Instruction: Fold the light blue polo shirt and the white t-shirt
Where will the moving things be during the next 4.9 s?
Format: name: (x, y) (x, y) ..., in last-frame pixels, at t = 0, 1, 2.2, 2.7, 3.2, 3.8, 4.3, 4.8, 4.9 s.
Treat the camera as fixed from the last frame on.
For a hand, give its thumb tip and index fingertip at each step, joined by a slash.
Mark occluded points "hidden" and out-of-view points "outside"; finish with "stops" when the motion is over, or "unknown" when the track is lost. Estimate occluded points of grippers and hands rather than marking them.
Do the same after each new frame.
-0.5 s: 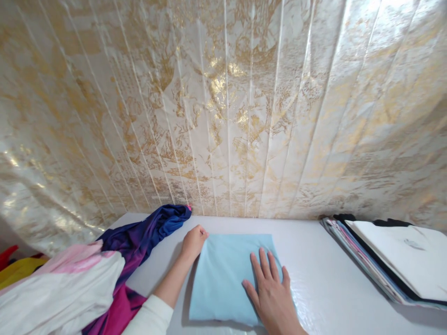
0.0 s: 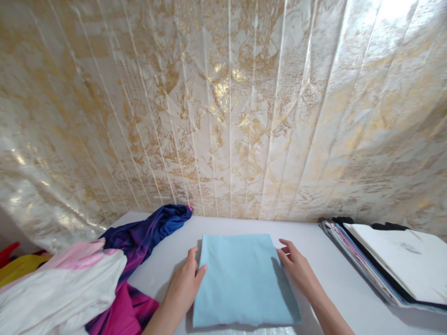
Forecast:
light blue polo shirt: (242, 277) (242, 277) (243, 285) (244, 287) (247, 285) (245, 284) (244, 280) (246, 286) (247, 287)
left hand: (201, 266)/(198, 254) (203, 307)/(195, 317) unknown
right hand: (279, 249)/(277, 242) (296, 299)/(300, 312) (300, 314)/(298, 309) (295, 312)/(291, 297) (284, 270)/(281, 260) (288, 278)/(286, 273) (288, 284)/(299, 294) (289, 289)/(299, 295) (292, 290)/(296, 293)

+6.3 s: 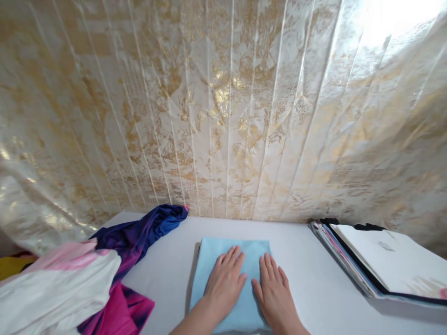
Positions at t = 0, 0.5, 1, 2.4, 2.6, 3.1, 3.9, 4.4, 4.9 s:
left hand: (244, 272)/(247, 254) (193, 291)/(191, 276) (190, 289)/(191, 288) (191, 310)/(191, 287) (186, 329)/(187, 289) (177, 331)/(190, 295) (225, 265)/(222, 241) (241, 271)/(244, 252) (242, 273)/(247, 253)
right hand: (254, 280)/(259, 259) (246, 277)/(249, 255) (205, 238)/(206, 242) (204, 242)/(200, 244) (203, 243)/(202, 241) (223, 291)/(226, 264) (271, 251)/(267, 246) (260, 249)/(260, 256) (262, 243)/(265, 259)

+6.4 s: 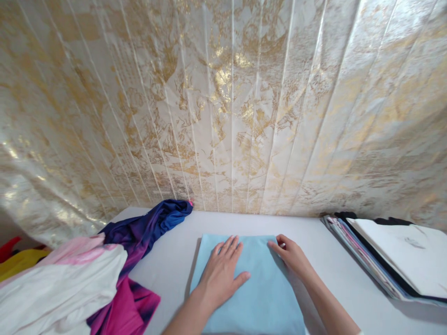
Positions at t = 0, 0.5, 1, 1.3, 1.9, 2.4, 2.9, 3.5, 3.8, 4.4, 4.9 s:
light blue polo shirt: (244, 283) (244, 282) (241, 279) (241, 280) (241, 281) (242, 270) (245, 278) (244, 276) (244, 276) (253, 276) (255, 290)
left hand: (249, 276)/(245, 246) (219, 268)/(217, 246) (205, 245)/(203, 240) (204, 238)/(204, 242) (204, 243)/(205, 242) (206, 237)/(206, 236) (204, 282)/(202, 261) (210, 283)/(209, 260) (207, 285)/(205, 259) (272, 274)/(265, 244) (256, 307)/(260, 285)
right hand: (270, 241)/(274, 247) (271, 246)/(278, 259) (270, 253)/(271, 260) (273, 251)/(272, 257) (276, 255)/(274, 255) (272, 247)/(273, 251) (280, 277)/(276, 263) (250, 272)/(257, 251) (253, 268)/(270, 249) (268, 248)/(237, 249) (310, 258)/(302, 250)

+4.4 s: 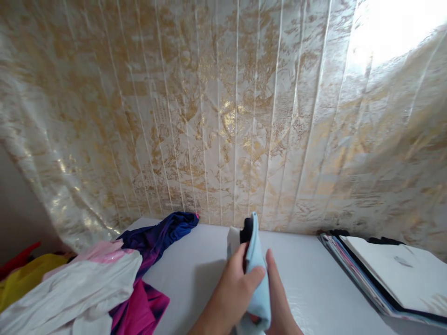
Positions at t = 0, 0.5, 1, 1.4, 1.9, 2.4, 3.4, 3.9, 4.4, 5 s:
light blue polo shirt: (249, 274) (253, 297) (255, 299) (256, 297) (254, 294) (254, 291) (256, 293) (259, 297) (258, 302) (263, 300)
left hand: (263, 268)/(259, 248) (254, 311)/(257, 292) (224, 270)/(227, 254) (228, 250)/(232, 249) (207, 270)/(214, 269) (211, 289)/(217, 277) (212, 299)/(218, 290) (216, 298)/(217, 286) (203, 319)/(211, 302) (240, 290)/(240, 267)
right hand: (262, 251)/(237, 255) (302, 269)/(297, 264) (282, 267)/(282, 259) (287, 262)/(282, 251) (253, 253)/(245, 246) (227, 254)/(224, 257) (229, 252)/(221, 251) (227, 253)/(220, 250) (230, 254)/(229, 248) (309, 302)/(302, 287)

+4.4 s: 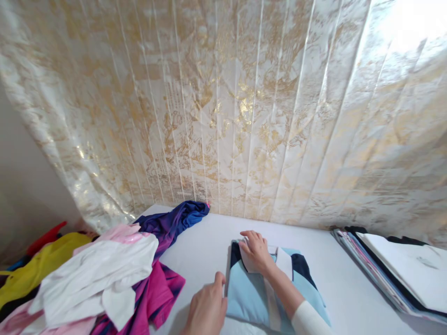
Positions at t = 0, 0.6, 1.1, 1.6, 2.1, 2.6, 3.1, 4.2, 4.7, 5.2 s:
left hand: (218, 297)/(225, 284) (254, 275)/(253, 254) (309, 255)/(304, 256) (306, 250)/(303, 253) (307, 251)/(304, 252) (306, 252)/(303, 255) (288, 247)/(290, 253) (276, 245)/(279, 246) (258, 229)/(263, 229) (237, 240)/(239, 242)
right hand: (243, 242)/(241, 236) (323, 292)/(316, 278) (318, 296)/(319, 297) (319, 295)/(328, 316) (319, 290)/(317, 287) (326, 308)/(318, 303) (308, 280)/(298, 270) (309, 289)/(295, 266) (308, 287)/(294, 266) (308, 283)/(293, 265)

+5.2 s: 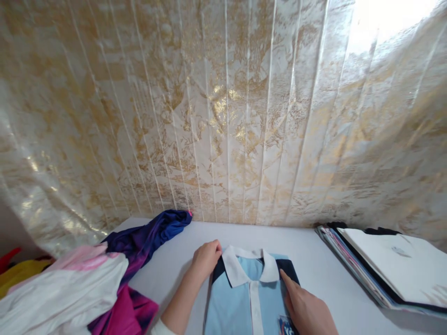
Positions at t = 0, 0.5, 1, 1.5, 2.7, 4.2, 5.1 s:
light blue polo shirt: (253, 296) (256, 297) (255, 299) (254, 306) (254, 306) (260, 305) (257, 304)
left hand: (219, 251)/(222, 253) (218, 250)/(221, 251) (213, 301)/(209, 313) (208, 315)/outside (237, 304)/(231, 271) (280, 273)/(297, 281) (281, 267)/(292, 263)
right hand: (294, 291)/(280, 272) (294, 292)/(281, 272) (271, 299)/(271, 272) (262, 305)/(264, 276) (251, 319)/(259, 283) outside outside

